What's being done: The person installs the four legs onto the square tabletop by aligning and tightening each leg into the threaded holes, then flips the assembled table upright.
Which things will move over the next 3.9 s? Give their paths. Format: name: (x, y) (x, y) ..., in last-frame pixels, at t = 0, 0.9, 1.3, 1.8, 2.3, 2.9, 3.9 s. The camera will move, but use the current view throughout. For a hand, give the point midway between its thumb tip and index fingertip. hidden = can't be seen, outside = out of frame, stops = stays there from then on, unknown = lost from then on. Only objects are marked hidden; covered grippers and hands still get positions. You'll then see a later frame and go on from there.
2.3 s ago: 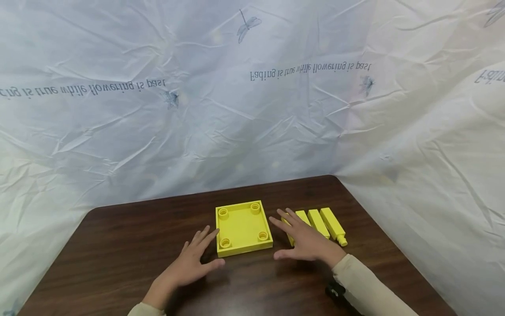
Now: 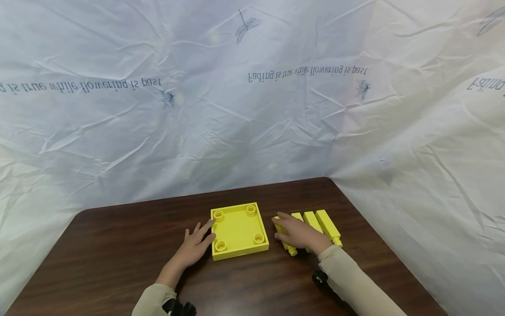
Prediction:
yellow square table leg: (285, 235) (284, 234) (284, 230) (282, 229) (281, 227) (277, 219) (272, 203)
right hand: (276, 230) (277, 226) (279, 222) (279, 223) (278, 216) (273, 208) (274, 198)

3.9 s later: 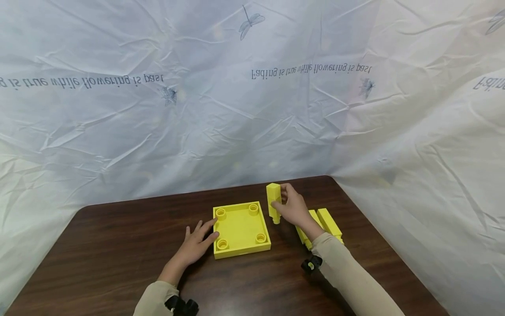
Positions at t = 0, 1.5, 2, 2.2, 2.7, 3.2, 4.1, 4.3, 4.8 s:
yellow square table leg: (274, 202) (262, 195) (251, 192) (248, 192) (242, 190) (236, 188) (223, 192) (221, 194) (220, 198)
right hand: (276, 197) (261, 192) (251, 188) (247, 189) (240, 185) (235, 184) (221, 188) (219, 190) (217, 194)

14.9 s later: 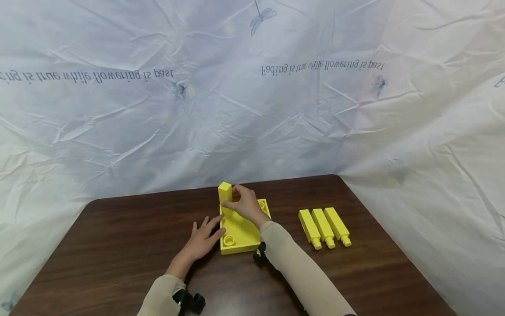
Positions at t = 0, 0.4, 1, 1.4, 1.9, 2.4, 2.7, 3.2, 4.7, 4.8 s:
right hand: (224, 201) (223, 201) (222, 200) (222, 198) (222, 195) (221, 189) stops

